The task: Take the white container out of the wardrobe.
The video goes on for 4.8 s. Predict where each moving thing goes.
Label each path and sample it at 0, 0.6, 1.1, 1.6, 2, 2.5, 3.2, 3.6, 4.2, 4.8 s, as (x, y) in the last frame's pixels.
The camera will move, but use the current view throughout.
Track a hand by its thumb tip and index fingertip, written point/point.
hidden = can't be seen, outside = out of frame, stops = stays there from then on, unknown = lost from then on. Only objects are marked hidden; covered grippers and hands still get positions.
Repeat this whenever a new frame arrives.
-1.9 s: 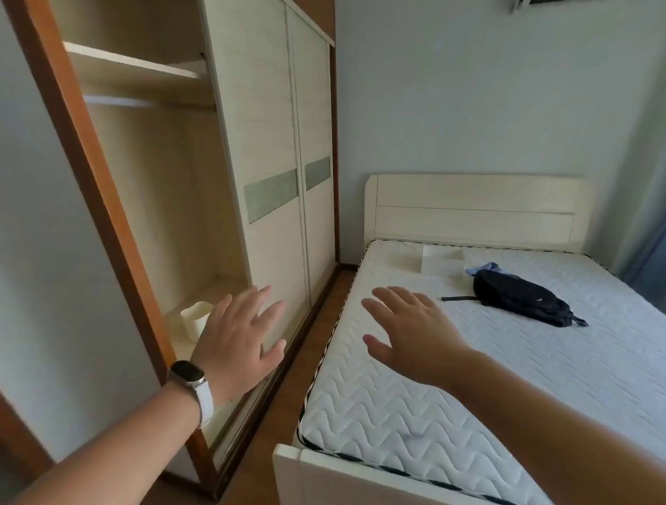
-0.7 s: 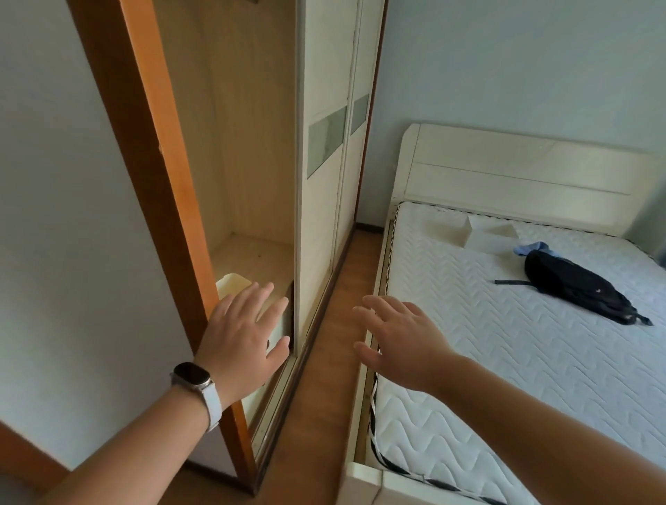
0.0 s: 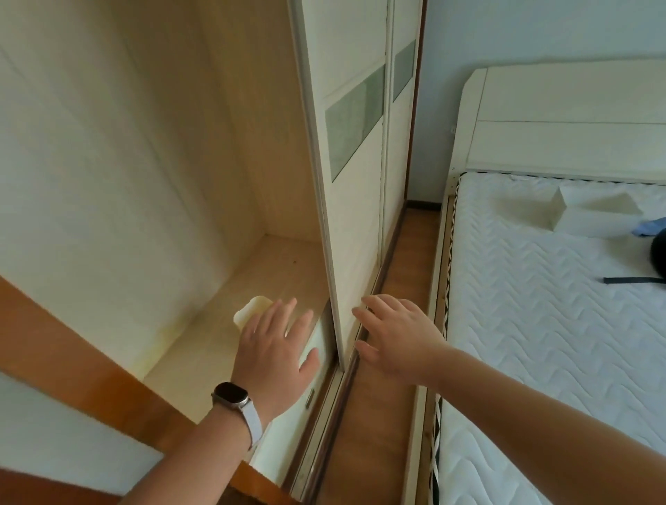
white square plastic container: (251, 312) (251, 312) (251, 312) (251, 312) (251, 312) (257, 316) (249, 317) (239, 295) (228, 262) (260, 282)
left hand: (312, 350)/(304, 322) (302, 324)/(295, 298) (309, 338)/(301, 318) (288, 317)/(276, 317) (278, 321)/(275, 330) (275, 320)/(275, 333) (259, 321)/(259, 334) (241, 304)/(239, 313) (222, 285)/(224, 291) (287, 276)/(261, 338)
right hand: (356, 340)/(355, 309) (331, 316)/(333, 292) (324, 293)/(325, 280) (310, 278)/(301, 270) (286, 297)/(279, 289) (262, 299)/(261, 294) (257, 308)/(254, 300) (258, 292)/(249, 280) (251, 258)/(230, 233) (290, 272)/(252, 246)

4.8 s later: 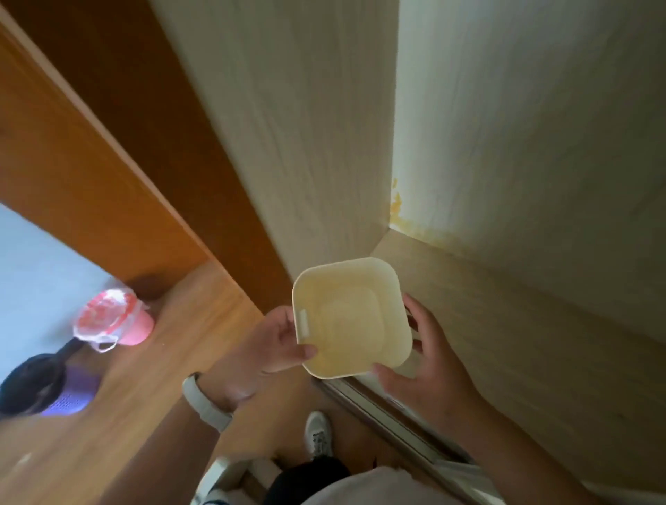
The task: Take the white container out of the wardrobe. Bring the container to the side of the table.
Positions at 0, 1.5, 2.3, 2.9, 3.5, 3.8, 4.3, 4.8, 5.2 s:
white square plastic container: (351, 318) outside outside outside outside outside outside outside outside
left hand: (322, 356)/(310, 325) outside outside outside outside outside outside outside outside
right hand: (367, 368)/(397, 298) outside outside outside outside outside outside outside outside

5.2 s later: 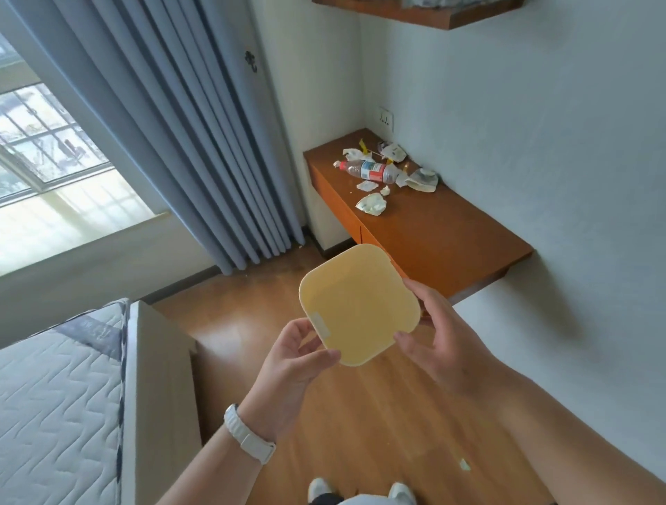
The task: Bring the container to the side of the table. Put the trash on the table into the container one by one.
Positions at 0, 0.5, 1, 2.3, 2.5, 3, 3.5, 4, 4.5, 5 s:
white square plastic container: (359, 304) (342, 215) (310, 177) (341, 151) (340, 154) (329, 160) (327, 153) (327, 143) (318, 151) (316, 153)
crushed white paper cup with green print: (371, 204) (371, 204) (371, 204) (371, 204) (371, 204) (371, 202) (377, 207) (374, 156) (334, 139) (322, 157)
left hand: (341, 360)/(330, 327) (324, 245)/(323, 237) (292, 199)/(296, 194) (332, 162)/(326, 168) (329, 163)/(326, 168) (319, 168)/(318, 173) (319, 163)/(317, 163) (318, 150)/(318, 156) (312, 164)/(311, 163) (308, 163)/(307, 168)
right hand: (393, 331)/(398, 279) (363, 232)/(369, 196) (326, 188)/(335, 161) (355, 156)/(358, 143) (356, 159)/(359, 150) (368, 194)/(385, 190) (375, 204)/(388, 198) (370, 155)/(376, 153) (330, 141)/(337, 139) (357, 165)/(363, 163)

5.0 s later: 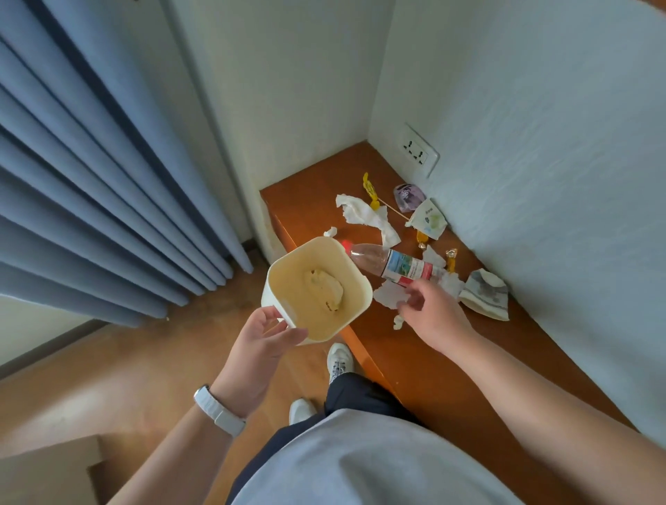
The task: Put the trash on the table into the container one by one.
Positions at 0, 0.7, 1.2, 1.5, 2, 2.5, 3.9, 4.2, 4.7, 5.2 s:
white square plastic container: (317, 289) (316, 274) (313, 277) (309, 277) (312, 258) (321, 253) (347, 257) (386, 253) (400, 269) (406, 275)
crushed white paper cup with green print: (326, 288) (325, 275) (321, 278) (323, 272) (327, 261) (339, 257) (364, 260) (403, 255) (416, 271) (422, 278)
small crumpled paper scrap: (399, 322) (397, 325) (372, 267) (324, 271) hidden hidden hidden hidden hidden hidden
small crumpled white paper wad: (426, 311) (426, 311) (426, 311) (426, 311) (426, 311) (426, 325) hidden hidden hidden hidden
flattened paper cup with gray print: (486, 295) (486, 295) (486, 295) (486, 295) (486, 295) (486, 295) hidden (469, 286) (479, 301) (483, 321)
left hand: (305, 336)/(295, 316) (307, 313)/(292, 296) (299, 320)/(289, 301) (301, 319)/(293, 301) (296, 296)/(289, 279) (306, 290)/(303, 274) (330, 303)/(320, 282) (387, 290)/(351, 274) (387, 307)/(368, 285) (388, 314)/(374, 291)
right hand: (397, 302)/(403, 289) (393, 328)/(394, 315) (369, 277)/(373, 271) (327, 279)/(328, 271) (413, 305)/(416, 285) (425, 327)/(422, 317) (459, 288)/(462, 267) (466, 292)/(476, 266) (464, 295)/(491, 273) (489, 304)/(495, 289)

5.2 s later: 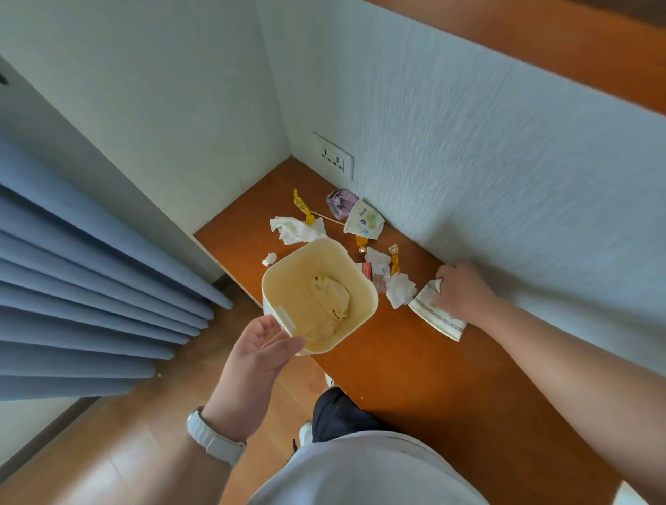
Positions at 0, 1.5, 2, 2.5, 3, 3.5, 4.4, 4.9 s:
white square plastic container: (319, 296) (287, 310) (310, 289) (298, 305) (263, 314) (272, 300) (283, 290) (255, 308)
crushed white paper cup with green print: (332, 297) (303, 304) (326, 283) (314, 299) (300, 296) (285, 293) (299, 284) (284, 293)
flattened paper cup with gray print: (437, 310) (281, 323) (305, 298) (290, 318) (275, 311) (260, 303) (274, 293) (246, 325)
crumpled white tissue piece: (401, 291) (393, 291) (394, 294) (395, 266) (257, 323) (270, 334) (278, 325) (270, 340)
orange snack wrapper: (394, 259) (394, 259) (394, 259) (394, 259) (394, 259) (393, 253) (390, 239) (268, 302)
left hand: (302, 344)/(293, 319) (268, 360)/(268, 338) (294, 332)/(285, 315) (276, 355)/(273, 335) (258, 369)/(257, 342) (257, 345)/(248, 325) (260, 336)/(256, 316) (245, 356)/(242, 334)
right hand: (434, 293)/(440, 276) (389, 284)/(395, 273) (398, 297)/(399, 294) (394, 272)/(391, 270) (253, 323)/(257, 311) (381, 248)/(387, 250) (384, 248)/(389, 247) (272, 311)/(271, 301)

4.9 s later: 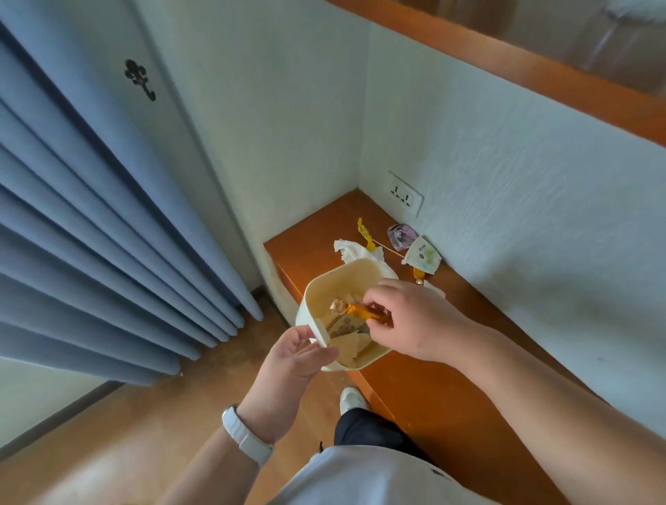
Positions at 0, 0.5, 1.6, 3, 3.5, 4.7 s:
white square plastic container: (347, 313) (335, 316) (325, 319) (283, 282) (276, 256) (283, 232)
crushed white paper cup with green print: (366, 306) (352, 313) (338, 315) hidden hidden hidden
flattened paper cup with gray print: (343, 326) (333, 319) (320, 322) hidden hidden hidden
crumpled white tissue piece: (348, 347) (329, 340) (316, 340) hidden hidden hidden
orange snack wrapper: (357, 310) (339, 347) (324, 348) (285, 307) (276, 282) (278, 256)
flat round white tissue piece: (404, 337) (404, 337) (388, 310) (283, 291) (274, 266) (285, 243)
tiny white tissue ball: (332, 275) (332, 275) (332, 275) hidden (324, 261) hidden
left hand: (338, 354)/(328, 336) (325, 354)/(315, 340) (308, 355)/(302, 342) (273, 302)/(265, 304) (262, 278)/(256, 276) (265, 249)/(266, 247)
right hand: (366, 318)/(363, 309) (383, 302)/(381, 293) (393, 314)/(396, 308) (327, 272)/(319, 267) (329, 262)/(327, 263) (367, 259)/(368, 247)

